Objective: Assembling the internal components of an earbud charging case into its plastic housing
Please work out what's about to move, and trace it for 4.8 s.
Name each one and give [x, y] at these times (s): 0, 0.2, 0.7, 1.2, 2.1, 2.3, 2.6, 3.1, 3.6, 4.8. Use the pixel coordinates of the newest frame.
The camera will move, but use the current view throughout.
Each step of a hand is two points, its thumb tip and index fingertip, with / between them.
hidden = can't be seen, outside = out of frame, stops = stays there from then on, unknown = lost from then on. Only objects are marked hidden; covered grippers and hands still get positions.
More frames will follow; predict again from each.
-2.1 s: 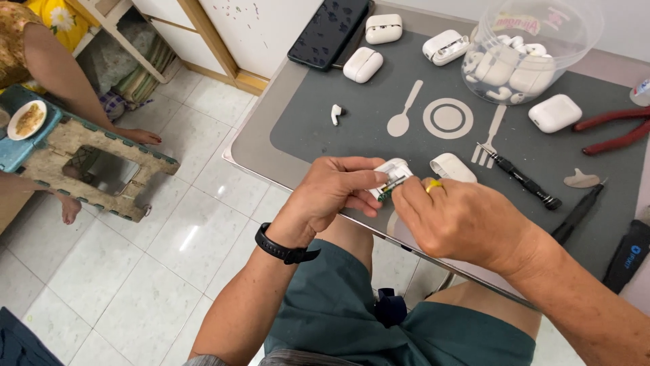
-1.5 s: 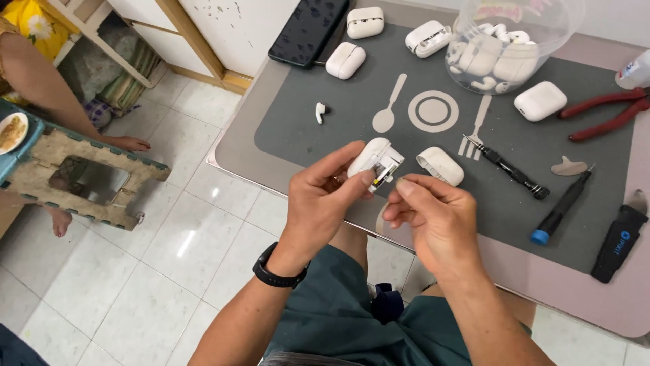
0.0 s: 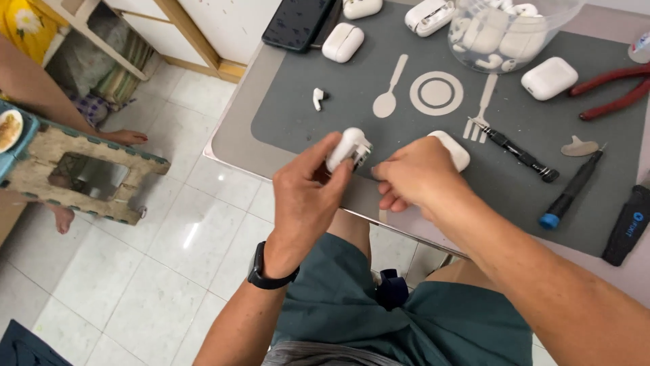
white charging case inner assembly with green circuit board: [349, 150] [351, 158] [354, 155] [368, 158] [375, 162] [377, 163] [367, 158] [352, 141] [334, 152] [371, 139]
tiny metal charging port ring: hidden [372, 170] [373, 172] hidden hidden hidden hidden [370, 171] hidden [385, 153]
left hand: [349, 161]/[335, 134] [353, 167]/[340, 142] [355, 166]/[340, 140] [365, 170]/[357, 143] [367, 175]/[365, 148] [368, 179]/[370, 154] [361, 170]/[355, 144] [348, 148]/[341, 130] [329, 161]/[322, 139] [368, 148]/[356, 119]
right hand: [379, 170]/[378, 177] [392, 172]/[384, 180] [382, 170]/[374, 163] [417, 184]/[408, 177] [425, 181]/[420, 172] [423, 181]/[420, 171] [416, 180]/[416, 171] [389, 175]/[391, 164] [366, 174]/[368, 167] [397, 151]/[388, 150]

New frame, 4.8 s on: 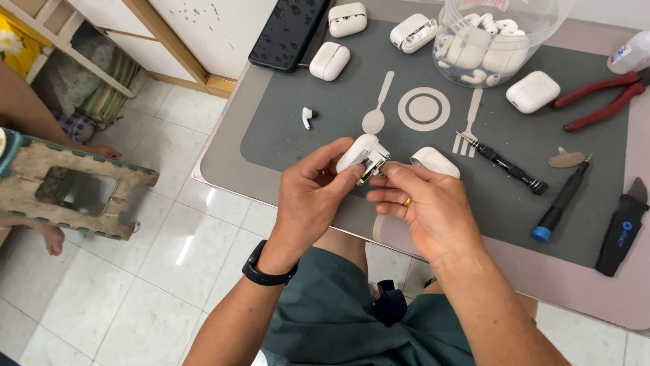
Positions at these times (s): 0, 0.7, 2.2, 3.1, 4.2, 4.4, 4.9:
white charging case inner assembly with green circuit board: [364, 159] [372, 164] [349, 156] [424, 211] [456, 186] [454, 186] [449, 191]
tiny metal charging port ring: [379, 172] hidden [385, 189] hidden [382, 196] hidden hidden
left hand: [361, 168]/[348, 140] [368, 178]/[365, 147] [344, 164]/[340, 144] [406, 202]/[410, 206] [378, 206]/[383, 196] [377, 197]/[376, 197] [359, 179]/[372, 175]
right hand: [390, 169]/[381, 167] [396, 171]/[378, 173] [392, 184]/[388, 166] [467, 199]/[433, 197] [464, 194]/[446, 184] [462, 195]/[446, 186] [460, 201]/[447, 187]

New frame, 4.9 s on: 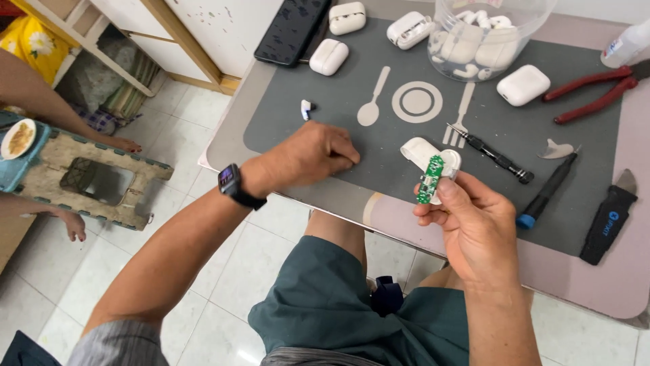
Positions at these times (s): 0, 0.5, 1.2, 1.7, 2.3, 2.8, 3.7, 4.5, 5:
white charging case inner assembly with green circuit board: [437, 176] [433, 175] [420, 168] [420, 171] [420, 172] [420, 172] [418, 172] [428, 171] [426, 172]
left hand: [352, 164]/[365, 161] [342, 159]/[350, 162] [398, 170]/[402, 160] [397, 172]/[400, 161] [394, 171]/[401, 171] [398, 174]/[400, 168] [398, 175]/[398, 161] [347, 169]/[358, 165] [337, 170]/[327, 176]
right hand: [446, 185]/[436, 173] [440, 184]/[436, 172] [417, 173]/[430, 163] [415, 175]/[428, 164] [417, 176]/[430, 164] [416, 175]/[429, 164] [412, 174]/[426, 165] [425, 176]/[436, 166] [424, 175]/[434, 161]

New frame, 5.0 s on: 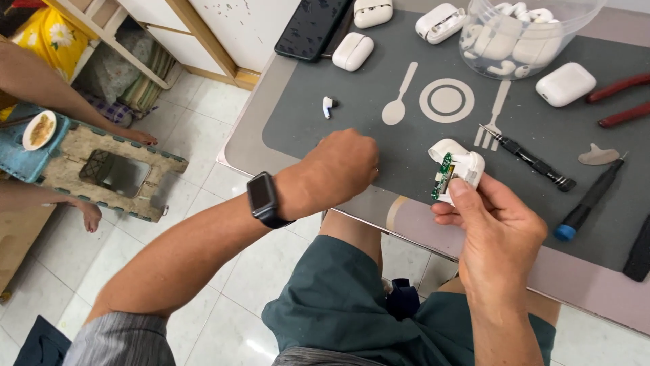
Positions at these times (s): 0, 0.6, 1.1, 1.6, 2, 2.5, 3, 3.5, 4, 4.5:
tiny metal charging port ring: hidden hidden [350, 141] [327, 153] [330, 155] [379, 170] [372, 173] [367, 174] hidden hidden
left hand: [358, 170]/[348, 176] [358, 167]/[343, 173] [347, 146]/[357, 144] [320, 158]/[331, 170] [324, 160]/[334, 171] [367, 178]/[374, 181] [356, 167]/[348, 181] [358, 168]/[330, 176] [347, 169]/[351, 177] [362, 174]/[353, 179]
right hand: [456, 179]/[466, 164] [458, 180]/[467, 165] [461, 180]/[463, 175] [457, 175]/[467, 168] [459, 175]/[471, 168] [461, 185]/[463, 180] [456, 186]/[466, 170] stops

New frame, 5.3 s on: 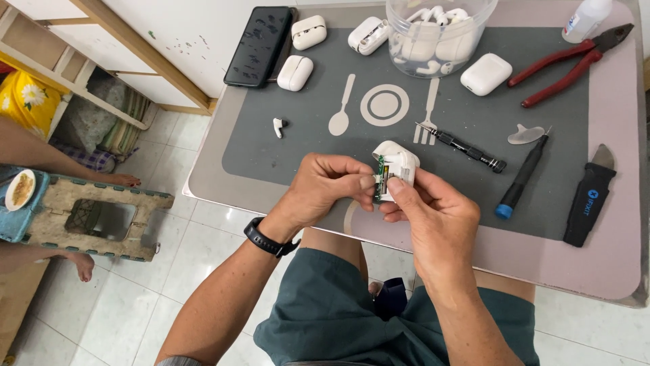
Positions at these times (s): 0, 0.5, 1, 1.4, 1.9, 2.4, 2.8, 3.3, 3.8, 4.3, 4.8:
white charging case inner assembly with green circuit board: [394, 177] [392, 177] [391, 178] [392, 182] [394, 182] [395, 180] [399, 180] [400, 183] [403, 181] [474, 191] [457, 192]
empty white plastic case housing: [390, 149] [390, 149] [390, 149] [390, 149] [390, 149] [390, 149] [390, 149] [390, 149] [390, 149] [390, 149] [400, 175]
left hand: [372, 183]/[375, 178] [369, 184]/[372, 179] [369, 186]/[371, 182] [370, 191]/[371, 186] [371, 187]/[375, 188] [373, 164]/[379, 182] [396, 172]/[385, 184] [392, 168]/[391, 178] [379, 163]/[379, 181] [291, 164]/[295, 163] [379, 189]/[404, 164]
right hand: [393, 180]/[403, 168] [389, 184]/[401, 169] [384, 186]/[398, 169] [386, 191]/[400, 173] [389, 188]/[398, 174] [404, 181]/[394, 183] [411, 181]/[394, 182] [413, 184]/[396, 186] [421, 178]/[402, 189] [483, 188]/[457, 191] [467, 194]/[450, 204]

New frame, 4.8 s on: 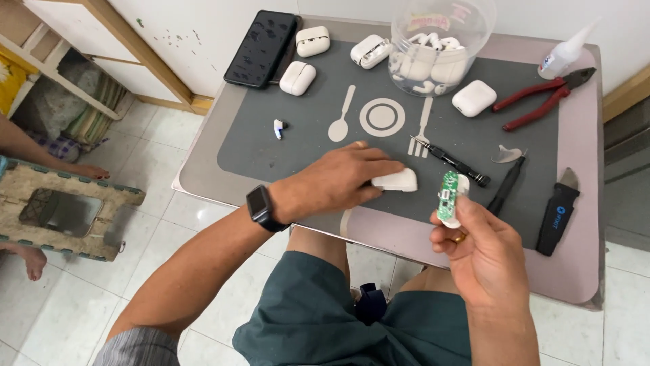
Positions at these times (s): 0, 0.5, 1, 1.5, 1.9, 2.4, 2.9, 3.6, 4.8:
white charging case inner assembly with green circuit board: [451, 197] [433, 193] [423, 188] [413, 189] [417, 187] [418, 188] [405, 187] [403, 178] [406, 166]
empty white plastic case housing: [396, 180] [376, 180] [355, 179] [358, 186] [348, 186] [345, 175] [358, 181] [363, 174] [364, 169]
left hand: [378, 191]/[404, 169] [358, 200]/[373, 168] [345, 201]/[356, 177] [352, 199]/[363, 170] [331, 169]/[365, 163] [348, 174]/[346, 151] [351, 195]/[354, 149] [350, 177]/[369, 173] [357, 200]/[359, 138]
right hand: [461, 199]/[443, 209] [444, 200]/[432, 199] [430, 192]/[423, 193] [415, 191]/[415, 186] [418, 192]/[418, 186] [422, 192]/[418, 188] [407, 190]/[406, 186] [406, 184]/[404, 177] [410, 176]/[404, 157]

